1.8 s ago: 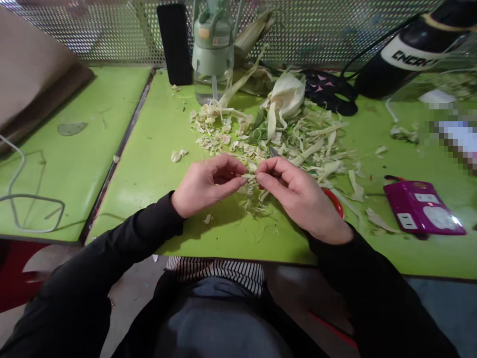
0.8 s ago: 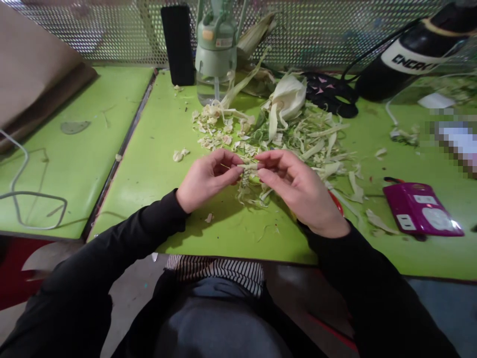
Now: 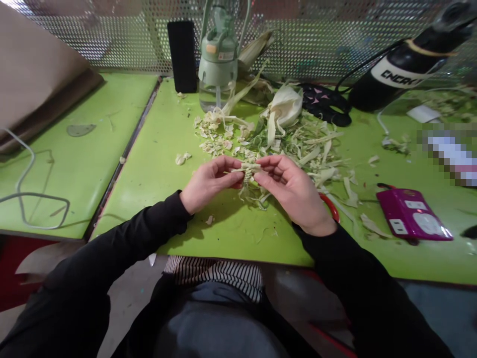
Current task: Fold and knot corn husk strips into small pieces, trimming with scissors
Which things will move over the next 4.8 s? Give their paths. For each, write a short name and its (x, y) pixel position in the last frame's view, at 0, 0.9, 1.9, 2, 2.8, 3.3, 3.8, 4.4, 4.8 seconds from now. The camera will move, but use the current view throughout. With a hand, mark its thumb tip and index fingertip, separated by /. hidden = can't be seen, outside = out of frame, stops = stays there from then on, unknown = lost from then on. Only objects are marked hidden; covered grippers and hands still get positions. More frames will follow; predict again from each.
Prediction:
small knotted corn husk strip: (250, 169) (250, 171) (251, 174) (249, 174) (247, 174) (242, 171) (240, 162) (235, 158) (235, 151)
red and yellow handled scissors: (315, 197) (315, 197) (315, 197) (315, 197) (315, 197) (315, 197) (297, 189) (310, 183) (283, 195)
left hand: (244, 175)/(241, 169) (244, 166)/(236, 169) (249, 181)/(245, 168) (249, 182)/(245, 170) (247, 183)/(243, 174) (241, 171)/(241, 169) (240, 166)/(238, 162) (230, 157)/(232, 149) (227, 153)/(228, 137)
right hand: (253, 173)/(256, 165) (252, 174)/(258, 171) (255, 176)/(255, 177) (256, 176)/(254, 177) (245, 185)/(249, 185) (236, 196)/(242, 198) (301, 201)/(305, 194) (317, 204)/(317, 194) (269, 215)/(289, 191)

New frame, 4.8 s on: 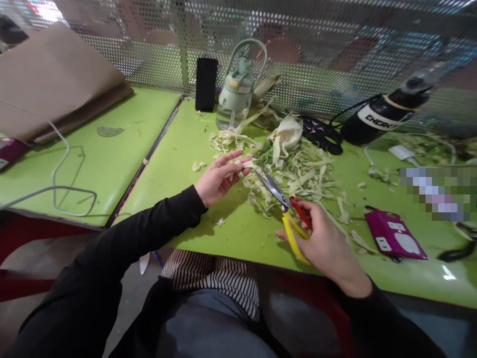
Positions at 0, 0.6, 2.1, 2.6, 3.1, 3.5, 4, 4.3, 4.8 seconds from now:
small knotted corn husk strip: (247, 165) (250, 168) (246, 174) (254, 180) (267, 192) (273, 191) (255, 172) (253, 170) (246, 163)
red and yellow handled scissors: (287, 206) (280, 202) (284, 212) (302, 202) (315, 205) (315, 205) (297, 203) (310, 200) (309, 214)
left hand: (241, 166)/(243, 152) (246, 173)/(247, 154) (242, 166)/(246, 155) (251, 186)/(259, 165) (263, 194)/(264, 179) (266, 192)/(263, 189) (254, 173)/(252, 172) (253, 172)/(251, 170) (246, 165)/(243, 163)
right hand: (274, 223)/(290, 205) (266, 216)/(280, 200) (275, 226)/(275, 224) (286, 211)/(301, 215) (273, 201)/(273, 197) (274, 190)/(274, 198) (309, 224)/(314, 219) (317, 216)/(332, 218) (315, 223)/(289, 224)

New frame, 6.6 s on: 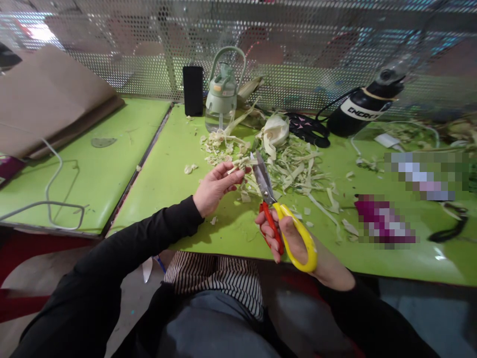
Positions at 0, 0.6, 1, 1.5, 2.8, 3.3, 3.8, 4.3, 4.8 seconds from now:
small knotted corn husk strip: (244, 164) (237, 166) (246, 168) (254, 167) (255, 178) (257, 181) (251, 171) (262, 169) (269, 147)
red and yellow handled scissors: (271, 205) (293, 190) (299, 191) (313, 191) (284, 227) (292, 235) (297, 206) (359, 219) (359, 219)
left hand: (246, 172)/(233, 171) (239, 168)/(234, 165) (249, 168)/(242, 167) (258, 170)/(249, 166) (264, 179)/(258, 173) (267, 185)/(261, 177) (252, 165)/(248, 166) (262, 165)/(250, 160) (271, 146)/(260, 153)
right hand: (282, 214)/(260, 223) (281, 203)/(298, 208) (302, 190)/(302, 188) (313, 203)/(324, 205) (286, 255)/(280, 248) (290, 257)/(291, 259) (301, 213)/(305, 207) (268, 166)/(267, 166) (276, 148)/(270, 153)

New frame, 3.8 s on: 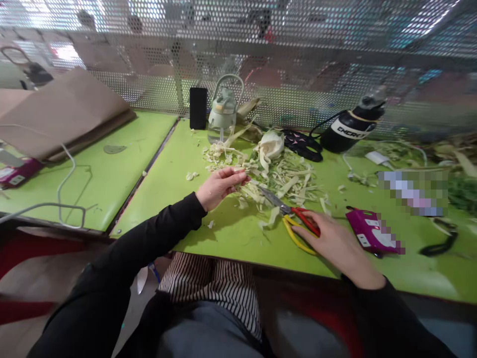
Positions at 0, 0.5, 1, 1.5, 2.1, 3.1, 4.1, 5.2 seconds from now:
small knotted corn husk strip: (247, 179) (257, 177) (263, 158) (264, 155) (265, 162) (263, 164) (261, 170) hidden
red and yellow handled scissors: (288, 213) (335, 220) stops
left hand: (248, 174)/(244, 174) (256, 173)/(246, 169) (264, 157)/(255, 163) (259, 154)/(253, 159) (267, 159)/(259, 165) (261, 168)/(257, 166) (262, 168)/(256, 166) (256, 198)/(255, 196)
right hand: (293, 220)/(298, 215) (261, 174)/(262, 175) (269, 159)/(264, 164) (271, 155)/(268, 164) (269, 159)/(266, 164) (269, 161)/(266, 165) (258, 177)/(258, 183) (298, 153)/(299, 155)

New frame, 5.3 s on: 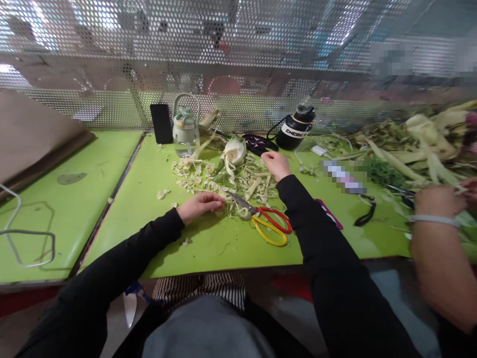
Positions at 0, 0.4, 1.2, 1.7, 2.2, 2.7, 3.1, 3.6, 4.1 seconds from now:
red and yellow handled scissors: (257, 213) (257, 213) (264, 208) (272, 198) (266, 190) (274, 192) stops
pale corn husk bundle: (235, 152) (235, 152) (235, 152) (235, 152) (235, 152) (235, 152) (240, 149) (234, 139) (228, 154)
left hand: (225, 205)/(224, 203) (226, 216)/(228, 217) (193, 219)/(195, 226) (228, 207)/(233, 196) (200, 188)/(203, 183) (197, 159)/(201, 152) (232, 150)/(227, 150) (219, 142)/(214, 142) (213, 160)/(208, 161)
right hand: (259, 155)/(258, 157) (250, 197)/(251, 197) (271, 217)/(271, 214) (275, 207)/(277, 203) (269, 196)/(271, 194) (227, 196)/(225, 198) (228, 199)/(225, 200) (240, 181)/(240, 178) (237, 154)/(242, 159)

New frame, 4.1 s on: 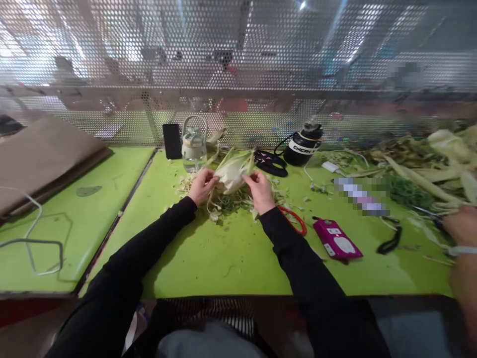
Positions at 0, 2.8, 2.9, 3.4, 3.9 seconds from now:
pale corn husk bundle: (232, 173) (224, 188) (226, 188) (234, 199) (235, 200)
right hand: (242, 172)/(247, 176) (219, 192)/(221, 184) (220, 191)/(222, 183) (226, 200)/(224, 189) (231, 199)/(225, 192)

